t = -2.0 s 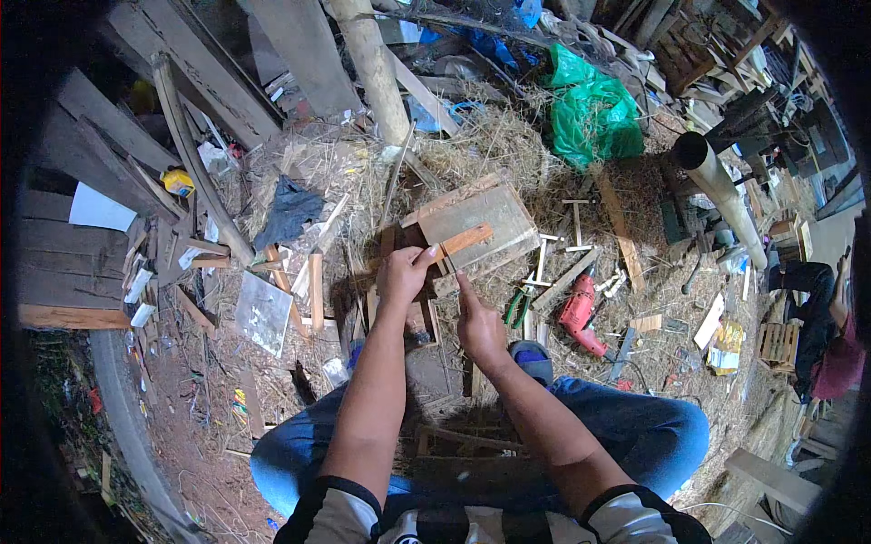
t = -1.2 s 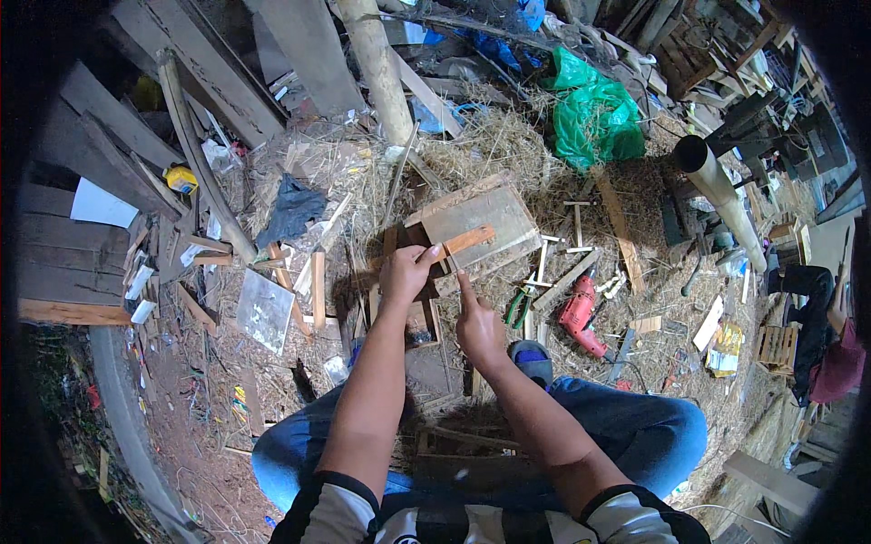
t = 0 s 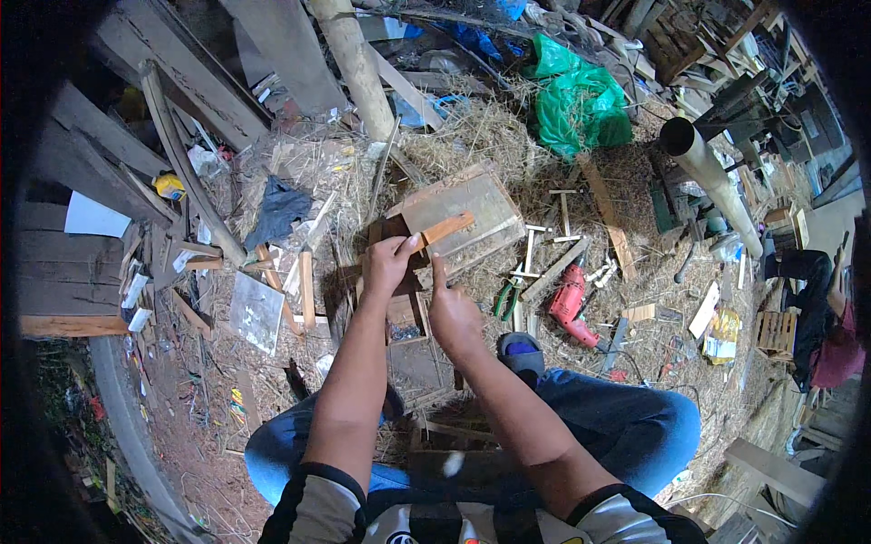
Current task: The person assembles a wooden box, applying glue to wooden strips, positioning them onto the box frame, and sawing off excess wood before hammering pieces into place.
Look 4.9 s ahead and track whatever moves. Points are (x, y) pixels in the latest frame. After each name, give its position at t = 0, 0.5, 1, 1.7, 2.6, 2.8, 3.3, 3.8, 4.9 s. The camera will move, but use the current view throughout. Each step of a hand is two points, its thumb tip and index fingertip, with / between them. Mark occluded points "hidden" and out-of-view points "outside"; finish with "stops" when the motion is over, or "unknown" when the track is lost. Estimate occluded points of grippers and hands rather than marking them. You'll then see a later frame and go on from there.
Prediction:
knife with steel blade: (434, 254) (435, 252) (434, 249) (425, 248) (433, 244) (432, 239) (436, 253) (434, 247) (542, 236)
left hand: (415, 239)/(408, 243) (417, 237)/(410, 241) (416, 247)/(408, 258) (418, 242)/(412, 251) (419, 240)/(413, 255) (418, 239)/(409, 255) (419, 241)/(411, 256) (421, 241)/(410, 257) (415, 246)/(406, 265)
right hand: (441, 302)/(442, 255) (444, 296)/(443, 250) (454, 296)/(444, 253) (437, 273)/(437, 252) (450, 290)/(444, 246) (449, 282)/(440, 239) (456, 296)/(447, 253) (456, 289)/(446, 248) (526, 246)/(527, 247)

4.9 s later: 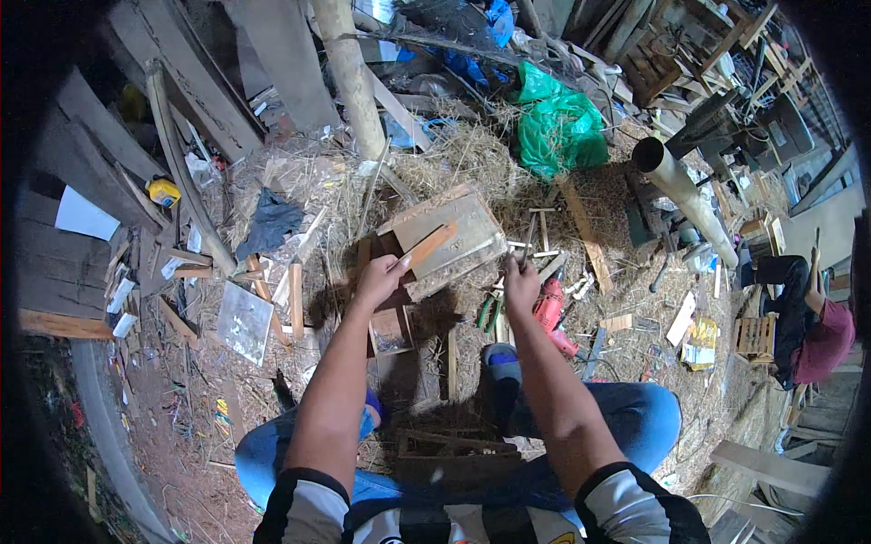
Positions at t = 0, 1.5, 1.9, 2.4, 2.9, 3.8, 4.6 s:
orange-brown wooden strip: (419, 253) (438, 258) (420, 254) (398, 271) (406, 256) (425, 248) (433, 244)
knife with steel blade: (525, 250) (542, 236) (582, 319) (586, 394) (565, 298) (480, 292) (511, 272)
left hand: (406, 258)/(397, 276) (410, 256)/(410, 280) (348, 245)/(369, 253) (398, 270)/(399, 268) (363, 259)/(370, 259) (403, 257)/(401, 258) (406, 259)/(400, 256)
right hand: (510, 259)/(512, 261) (479, 222)/(473, 233) (490, 239)/(480, 247) (472, 266)/(467, 270) (489, 250)/(484, 257) (479, 317)/(483, 305) (487, 304)/(495, 311)

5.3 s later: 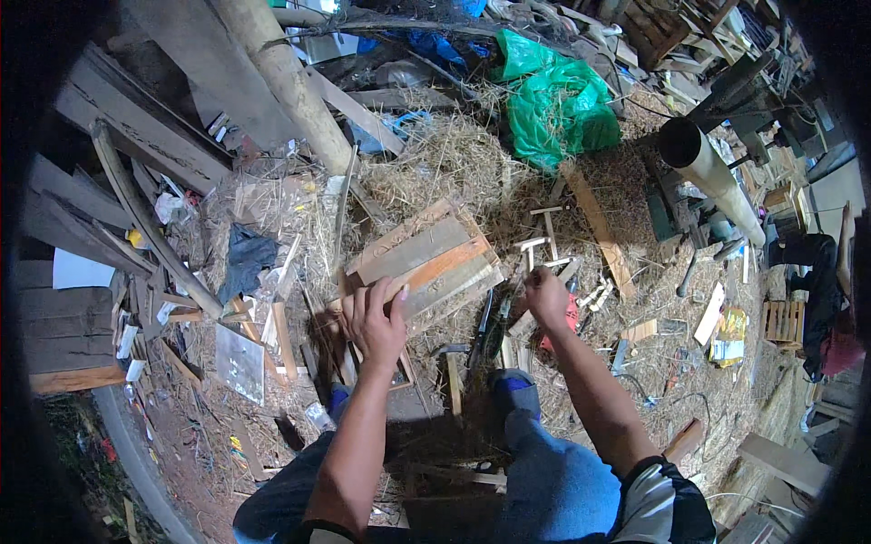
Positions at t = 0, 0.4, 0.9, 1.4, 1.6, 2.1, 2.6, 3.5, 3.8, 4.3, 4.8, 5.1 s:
knife with steel blade: (480, 326) (480, 326) (480, 326) (480, 326) (480, 326) (480, 326) (480, 326) (480, 326) (480, 326) (480, 326) (480, 326) (501, 321)
H-shaped pale wooden stick frame: (531, 262) (490, 256) (496, 274) (474, 271) (477, 269) (476, 269) (476, 270) (477, 270) (475, 271) (479, 273) (484, 279) (485, 280)
left hand: (402, 294)/(388, 280) (401, 295)/(389, 278) (419, 298)/(414, 279) (423, 295)/(423, 274) (423, 294)/(426, 272) (422, 294)/(425, 278) (420, 295)/(427, 276) (431, 283)/(423, 262) (444, 252)/(439, 245) (457, 254)/(451, 242) stops
right hand: (528, 278)/(533, 278) (509, 262)/(493, 252) (500, 286)/(503, 277) (488, 287)/(477, 265) (487, 289)/(478, 263) (489, 293)/(478, 264) (488, 293)/(479, 263) (485, 290)/(475, 263) (478, 291)/(474, 264) (482, 289)/(477, 261) (477, 355)/(472, 337) (480, 343)/(478, 327)

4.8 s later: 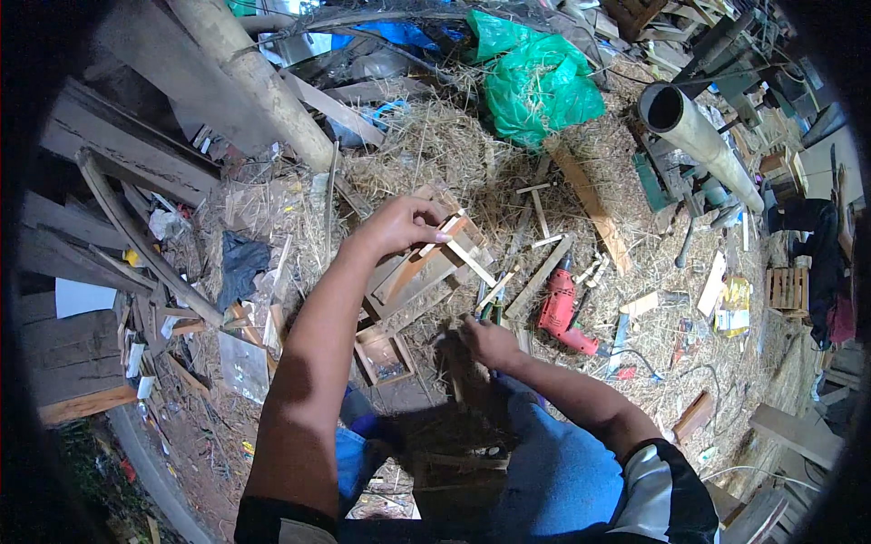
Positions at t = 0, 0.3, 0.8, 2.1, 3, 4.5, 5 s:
knife with steel blade: (479, 302) (484, 304) (480, 316) (401, 291) (409, 279) (476, 281) (474, 285)
right hand: (477, 340)/(471, 322) (480, 327)/(477, 312) (480, 326)/(493, 320) (483, 328)/(466, 285) (472, 321)/(458, 281) (456, 306)/(448, 277) (459, 308)/(450, 274)

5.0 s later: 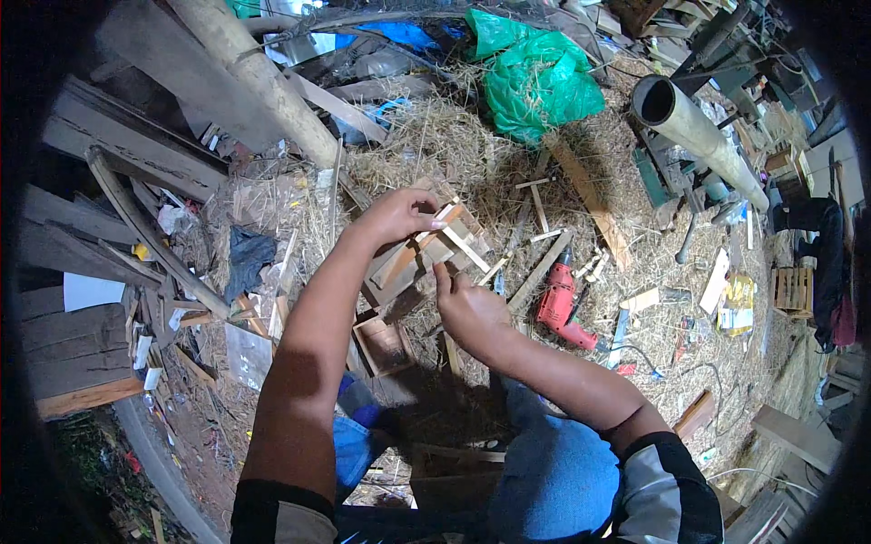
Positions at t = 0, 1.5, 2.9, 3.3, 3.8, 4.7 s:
knife with steel blade: (434, 261) (438, 263) (421, 249) (422, 246) (420, 246) (476, 239)
H-shaped pale wooden stick frame: (467, 250) (506, 270) (506, 270) (506, 270) (506, 270) hidden
left hand: (439, 227)/(435, 212) (410, 262)/(395, 246) (414, 261)/(401, 249) stops
right hand: (456, 299)/(447, 265) (467, 309)/(450, 267) (452, 290)/(435, 251) (447, 287)/(433, 249) (449, 287)/(432, 246) (479, 270)/(484, 258)

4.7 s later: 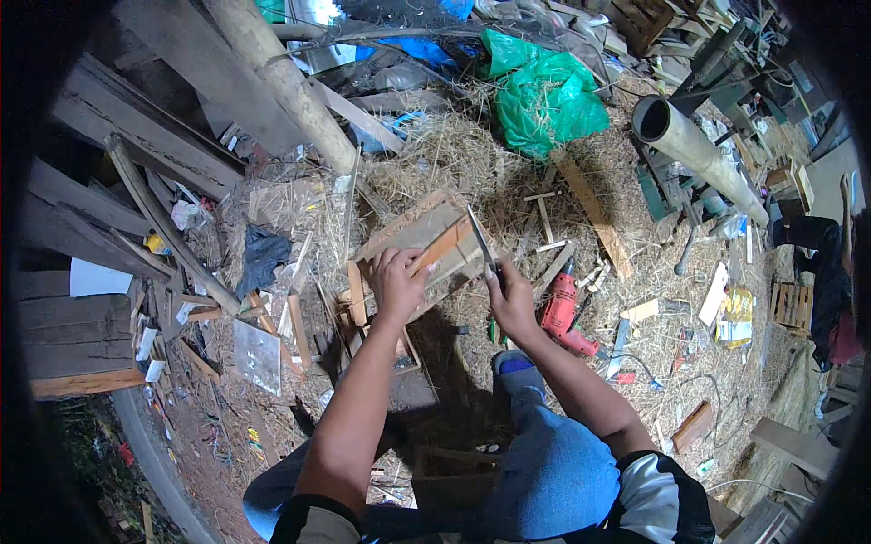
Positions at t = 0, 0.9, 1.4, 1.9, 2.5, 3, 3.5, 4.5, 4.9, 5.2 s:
orange-brown wooden strip: (426, 257) (456, 257) (474, 275) (522, 311) (496, 320) (462, 290) (462, 297) (486, 314) (494, 291) (529, 271)
knife with steel blade: (485, 246) (459, 291) (483, 299) (543, 279) (509, 273) (477, 248) (501, 298) (534, 256) (535, 215) (569, 218)
left hand: (428, 270)/(416, 255) (452, 297)/(459, 305) (470, 303)/(475, 321) (520, 328)/(493, 347) (486, 327)/(470, 350) (450, 310)/(457, 327) (448, 320)/(457, 323) (492, 332)/(487, 328) (503, 314)/(493, 303) (520, 293)/(511, 308)
right hand: (487, 275)/(491, 264) (491, 308)/(503, 296) (499, 318)/(513, 305) (545, 273)/(550, 275) (514, 277)/(530, 278) (478, 264)/(494, 249) (478, 316)/(483, 314) (516, 277)/(513, 293) (517, 254)/(537, 248) (545, 246)/(564, 228)

